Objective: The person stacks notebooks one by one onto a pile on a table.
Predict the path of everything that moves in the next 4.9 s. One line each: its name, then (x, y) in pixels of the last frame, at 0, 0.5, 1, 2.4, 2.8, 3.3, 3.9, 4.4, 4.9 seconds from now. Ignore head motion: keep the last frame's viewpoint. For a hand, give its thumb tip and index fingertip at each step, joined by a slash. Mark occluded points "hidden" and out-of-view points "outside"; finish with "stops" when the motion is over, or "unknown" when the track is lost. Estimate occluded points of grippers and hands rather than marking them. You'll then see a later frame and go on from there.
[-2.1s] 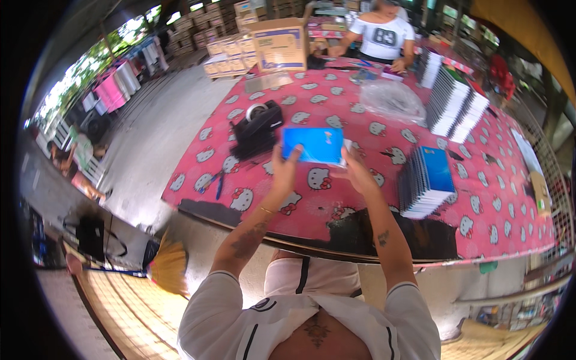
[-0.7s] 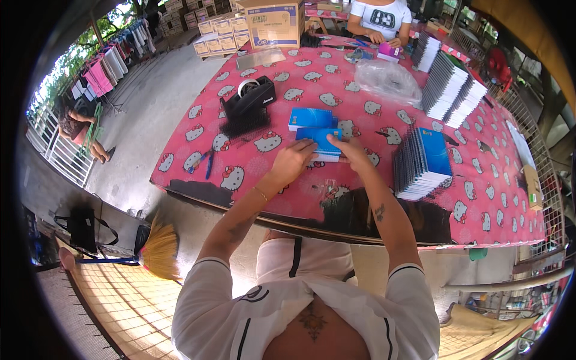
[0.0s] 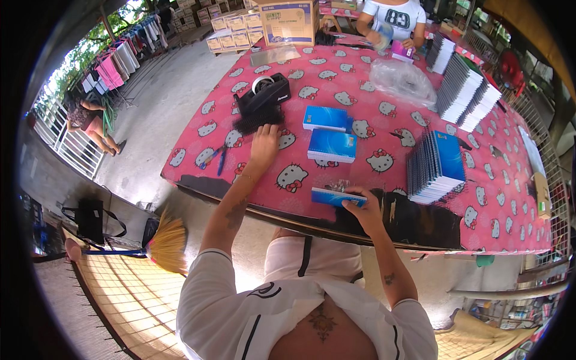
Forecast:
small blue notebook: (338, 198) (338, 196) (337, 197) (340, 199) (343, 201) (332, 197) (340, 200) (354, 207) (436, 148)
left hand: (277, 134)/(276, 126) (305, 190)/(309, 181) (312, 188)/(312, 179) (332, 215)/(325, 181) (340, 209)/(334, 174) (347, 225)/(348, 189) (351, 219)/(353, 195) (352, 204)/(353, 196) (406, 152)/(416, 144)
right hand: (345, 200)/(348, 191) (346, 200)/(344, 191) (345, 202)/(342, 192) (345, 202)/(343, 189) (346, 205)/(343, 193) (341, 207)/(339, 196) (343, 206)/(343, 193) (366, 207)/(366, 202) (440, 184)/(468, 172)

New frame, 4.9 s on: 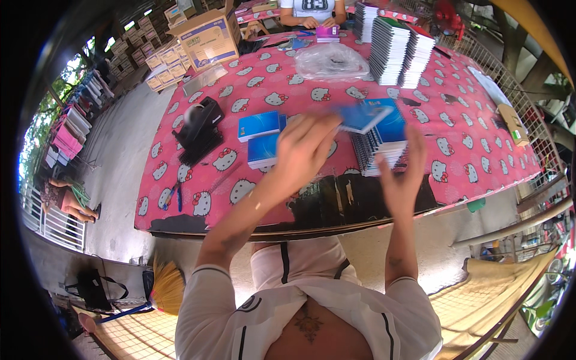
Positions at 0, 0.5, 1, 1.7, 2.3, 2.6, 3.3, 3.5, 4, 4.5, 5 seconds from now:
small blue notebook: (360, 117) (393, 120) (388, 119) stops
small blue notebook: (265, 148) (265, 148) (274, 150) (298, 194) (298, 193) (298, 193) (298, 194) (299, 195) (301, 197) stops
left hand: (331, 132)/(337, 121) (369, 121)/(382, 115) (272, 172)/(275, 160) (264, 198)/(265, 191) (263, 185)/(259, 182) (267, 188)/(265, 185) (274, 191)/(274, 179) (285, 195)/(275, 169) (298, 201)/(278, 170) (292, 199)/(292, 190) (295, 199)/(291, 181)
right hand: (382, 151)/(410, 128) (399, 143)/(412, 124) (349, 180)/(353, 164) (304, 195)/(302, 186) (304, 195)/(302, 186) (305, 196)/(301, 187) (306, 195)/(301, 186) (305, 195)/(301, 185) (299, 193)/(296, 183) (306, 201)/(302, 192) (305, 201)/(301, 194)

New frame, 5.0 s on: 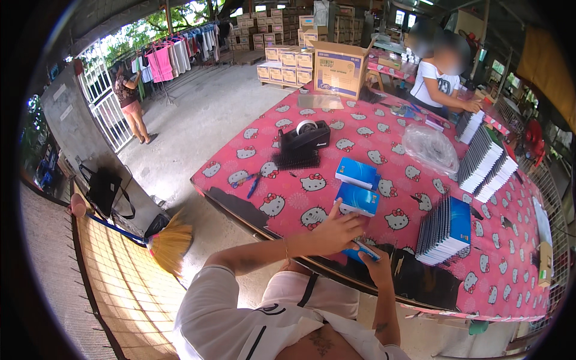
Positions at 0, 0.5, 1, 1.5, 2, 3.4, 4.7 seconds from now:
small blue notebook: (362, 250) (361, 248) (347, 241) (361, 253) (361, 257) (462, 220) (462, 220)
small blue notebook: (358, 199) (358, 199) (358, 199) (358, 199) (358, 199) (359, 199) (357, 248)
left hand: (355, 248)/(360, 232) (361, 271)/(368, 237) (354, 279)/(363, 247) (364, 254)/(371, 244) (364, 254)/(365, 250) (354, 210)/(359, 203) (306, 175)/(306, 168)
right hand: (361, 254)/(360, 246) (364, 251)/(364, 243) (355, 253)/(357, 242) (356, 254)/(361, 245) (373, 260)/(372, 255) (437, 239)/(441, 230) (361, 254)/(362, 244)

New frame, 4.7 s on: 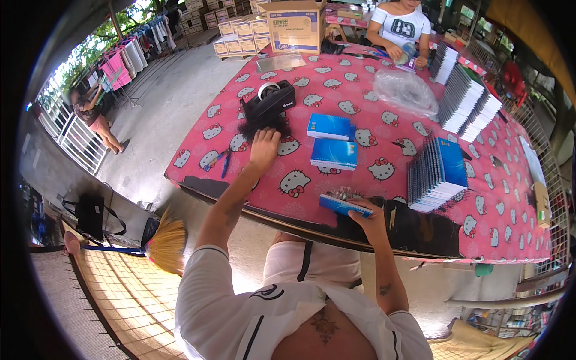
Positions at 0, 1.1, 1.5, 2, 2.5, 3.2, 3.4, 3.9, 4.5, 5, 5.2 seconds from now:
small blue notebook: (345, 206) (344, 203) (344, 203) (351, 205) (354, 208) (353, 210) (352, 211) (359, 205) (368, 206) (351, 200) (366, 211)
left hand: (278, 139)/(276, 132) (312, 188)/(312, 183) (318, 191)/(321, 177) (335, 196)/(335, 185) (336, 201)/(342, 181) (344, 202)/(343, 194) (343, 203)/(342, 194) (346, 225)/(350, 194) (360, 229)/(366, 196) (361, 234)/(364, 205) (361, 217)/(363, 200)
right hand: (350, 212)/(350, 202) (351, 209)/(350, 198) (351, 208)/(350, 197) (359, 210)/(357, 200) (361, 211)/(361, 201) (362, 211)/(362, 200) (361, 211)/(361, 199) (365, 207)/(366, 195) (368, 206)/(366, 197) (364, 206)/(362, 197) (360, 208)/(360, 203)

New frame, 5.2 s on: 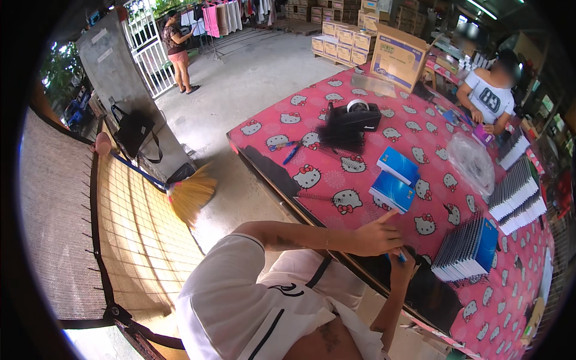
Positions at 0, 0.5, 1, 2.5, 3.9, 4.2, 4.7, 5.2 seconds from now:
small blue notebook: (396, 256) (384, 239) (393, 258) (399, 254) (488, 245) stops
small blue notebook: (393, 191) (393, 191) (393, 191) (393, 191) (401, 209) (388, 241) stops
left hand: (389, 258)/(398, 244) (394, 271)/(414, 242) (393, 258)/(405, 244) (400, 250)/(406, 244) (391, 212)/(399, 208) (357, 199)/(358, 191) (371, 219)/(377, 213) (372, 218)/(379, 211)
right hand: (392, 251)/(393, 245) (391, 252)/(392, 245) (388, 254)/(394, 244) (409, 253)/(417, 250) (417, 245)/(436, 234) (395, 249)/(407, 239) (391, 246)/(393, 238) (391, 247)/(393, 241)

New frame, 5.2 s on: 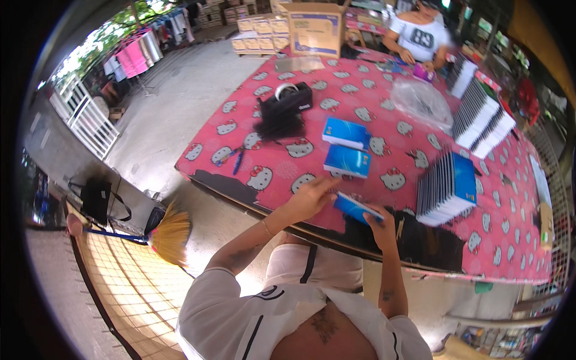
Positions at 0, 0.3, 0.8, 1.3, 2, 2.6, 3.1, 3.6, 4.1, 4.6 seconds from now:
small blue notebook: (357, 209) (357, 210) (364, 213) (357, 222) (357, 223) (369, 214) (365, 220) (358, 217) (367, 216) (363, 217)
left hand: (334, 194)/(337, 185) (338, 202)/(340, 192) (358, 219)/(357, 188) (351, 209)/(352, 202) (351, 220)/(352, 206) (359, 237)/(364, 201) (357, 220)/(364, 203) (361, 234)/(363, 198) (371, 227)/(370, 189) (364, 225)/(368, 205)
right hand: (366, 214)/(365, 206) (365, 215)/(365, 208) (375, 213)/(377, 205) (370, 220)/(370, 212) (369, 222)/(369, 214) (375, 215)/(376, 206) (364, 220)/(364, 210) (356, 221)/(356, 210) (357, 218)/(357, 208) (353, 221)/(355, 211)

